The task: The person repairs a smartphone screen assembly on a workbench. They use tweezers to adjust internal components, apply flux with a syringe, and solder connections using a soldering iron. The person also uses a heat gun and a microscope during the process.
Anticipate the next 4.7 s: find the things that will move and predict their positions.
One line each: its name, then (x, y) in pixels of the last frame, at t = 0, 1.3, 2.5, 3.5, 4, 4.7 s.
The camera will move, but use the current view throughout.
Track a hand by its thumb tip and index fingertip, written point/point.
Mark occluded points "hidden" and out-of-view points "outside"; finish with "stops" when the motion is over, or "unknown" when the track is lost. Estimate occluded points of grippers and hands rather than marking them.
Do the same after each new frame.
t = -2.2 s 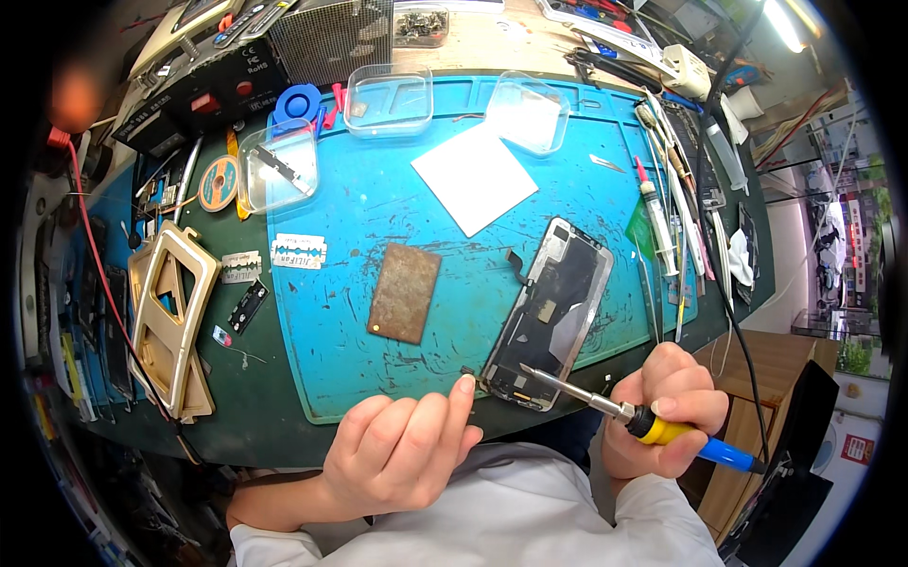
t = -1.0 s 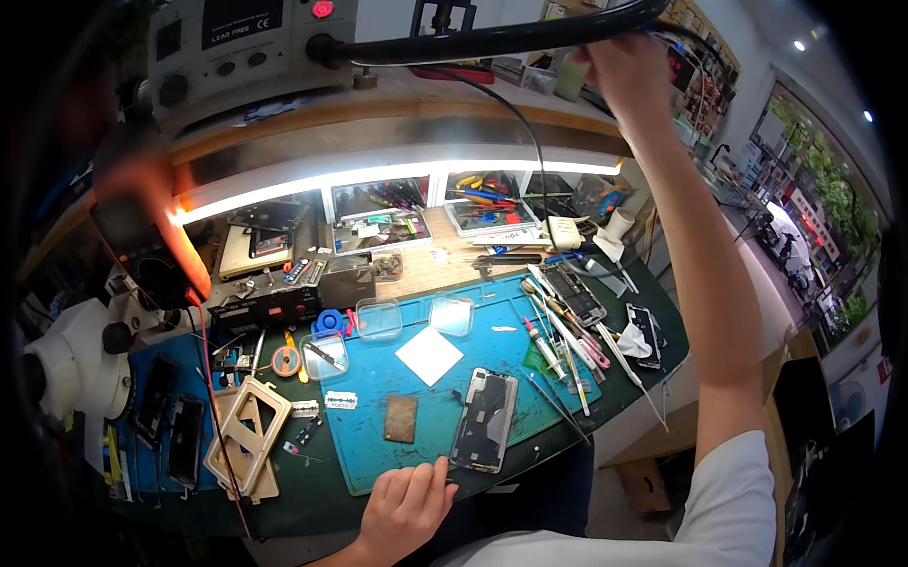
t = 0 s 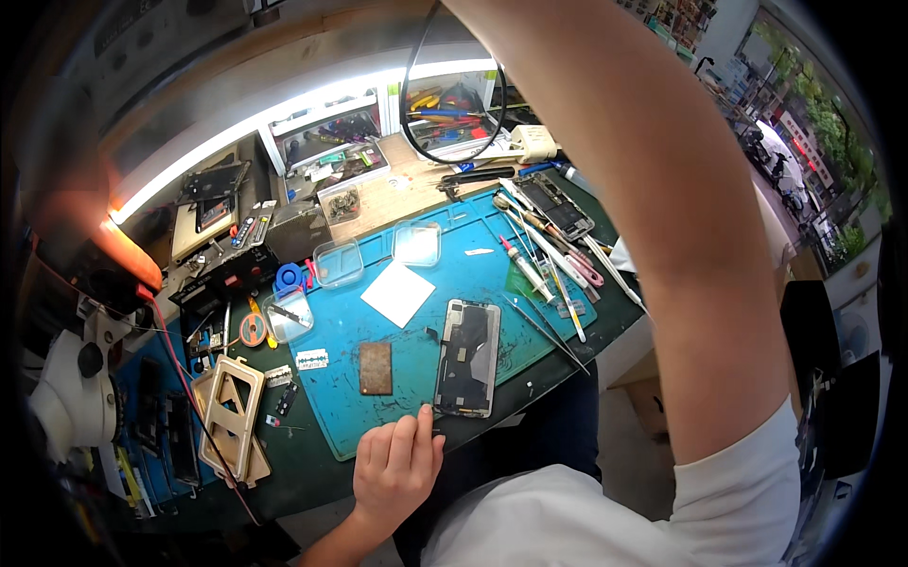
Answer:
metal tweezers: (549, 335) (549, 335) (571, 356) (495, 461) (447, 485) (459, 490)
small flat pry blade with black handle: (244, 231) hidden hidden (385, 476) (393, 482) (395, 481)
left hand: (437, 435)/(424, 412) (258, 218)/(239, 210) (238, 222)/(225, 225) (380, 474)/(390, 470) (396, 486)/(407, 478) (398, 487)/(410, 480)
right hand: outside (553, 330)/(537, 312) (572, 336)/(553, 326) (484, 478)/(467, 457) (431, 497)/(413, 471) (429, 495)/(412, 473)

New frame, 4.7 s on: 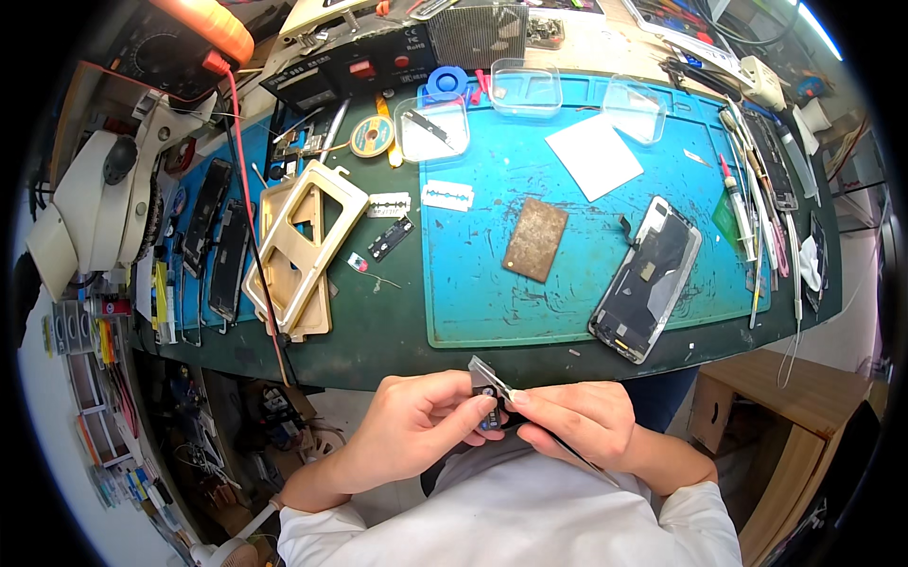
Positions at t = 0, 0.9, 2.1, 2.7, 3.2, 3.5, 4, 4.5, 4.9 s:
metal tweezers: (546, 428) (644, 442) (727, 349) (728, 347) (728, 347) (728, 343) (728, 344) (724, 352) (710, 336)
small flat pry blade with black handle: (487, 394) (383, 66) (395, 11) stops
brown rectangular metal plate: (535, 240) (535, 240) (540, 240) (566, 279) stops
left hand: (485, 402)/(500, 396) (357, 118)/(371, 85) (523, 291)/(549, 242) (523, 335)/(552, 312) (553, 366)/(575, 332) (548, 364)/(567, 330) (545, 359)/(565, 332) (547, 355)/(561, 325) (534, 337)/(556, 290)
right hand: (516, 427)/(516, 396) (616, 453)/(622, 419) (714, 344)/(715, 305) (713, 345)/(714, 305) (714, 346)/(713, 306) (715, 347)/(713, 309) (715, 348)/(713, 311) (703, 358)/(702, 320) (695, 347)/(694, 306)

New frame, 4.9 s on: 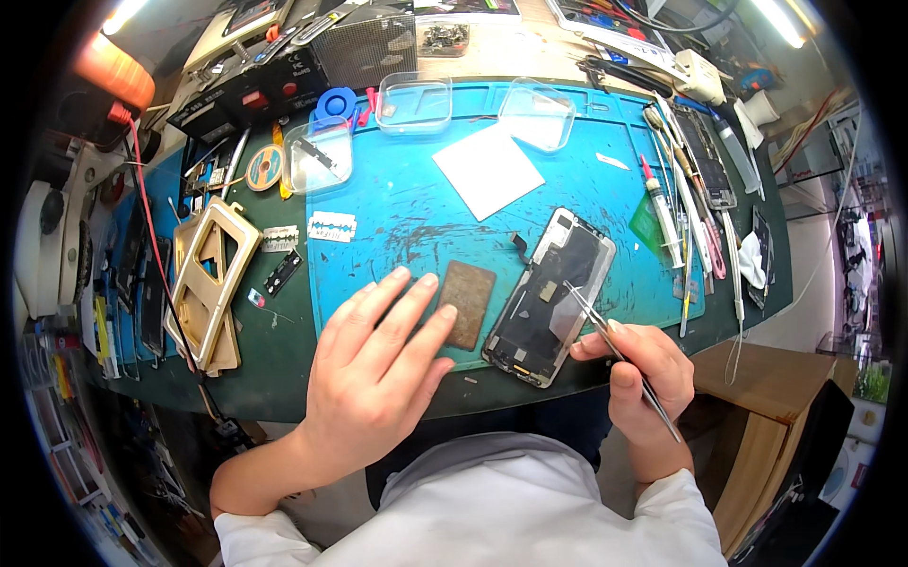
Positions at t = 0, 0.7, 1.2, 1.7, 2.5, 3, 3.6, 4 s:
metal tweezers: (621, 357) (627, 356) (629, 355) (629, 356) (621, 361) (565, 366) (549, 359) (555, 360)
left hand: (434, 362)/(447, 315) (441, 385)/(463, 362) (441, 380)/(464, 357) (440, 379)/(461, 359) (439, 372)/(457, 353) (444, 376)/(457, 355) (455, 376)/(459, 356) (444, 380)/(461, 358)
right hand: (605, 368)/(602, 325) (615, 358)/(609, 317) (613, 360)/(608, 318) (612, 360)/(607, 320) (597, 368)/(595, 329) (554, 366)/(531, 362) (544, 368)/(526, 360) (559, 364)/(537, 357)

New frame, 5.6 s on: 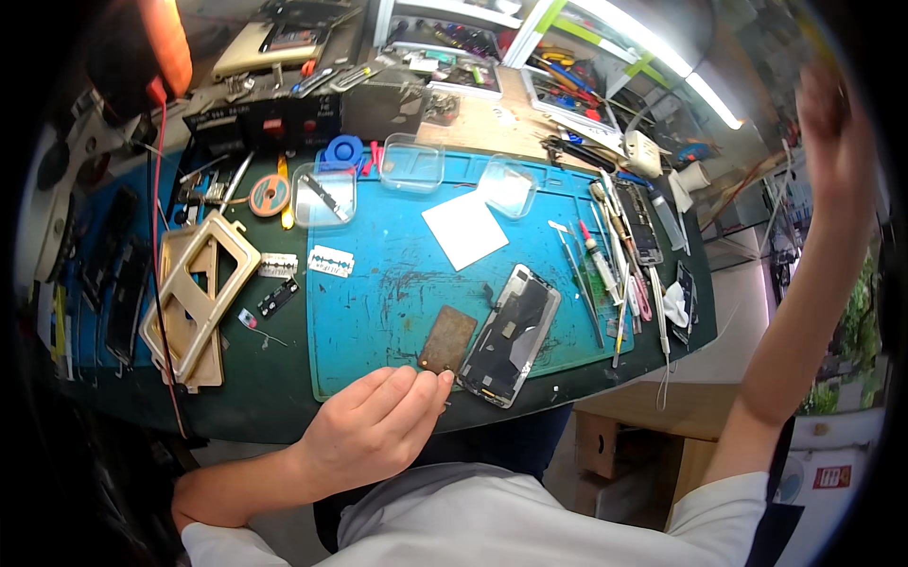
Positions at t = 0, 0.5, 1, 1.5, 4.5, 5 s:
blue and yellow soldering iron: hidden (574, 312) (555, 319) stops

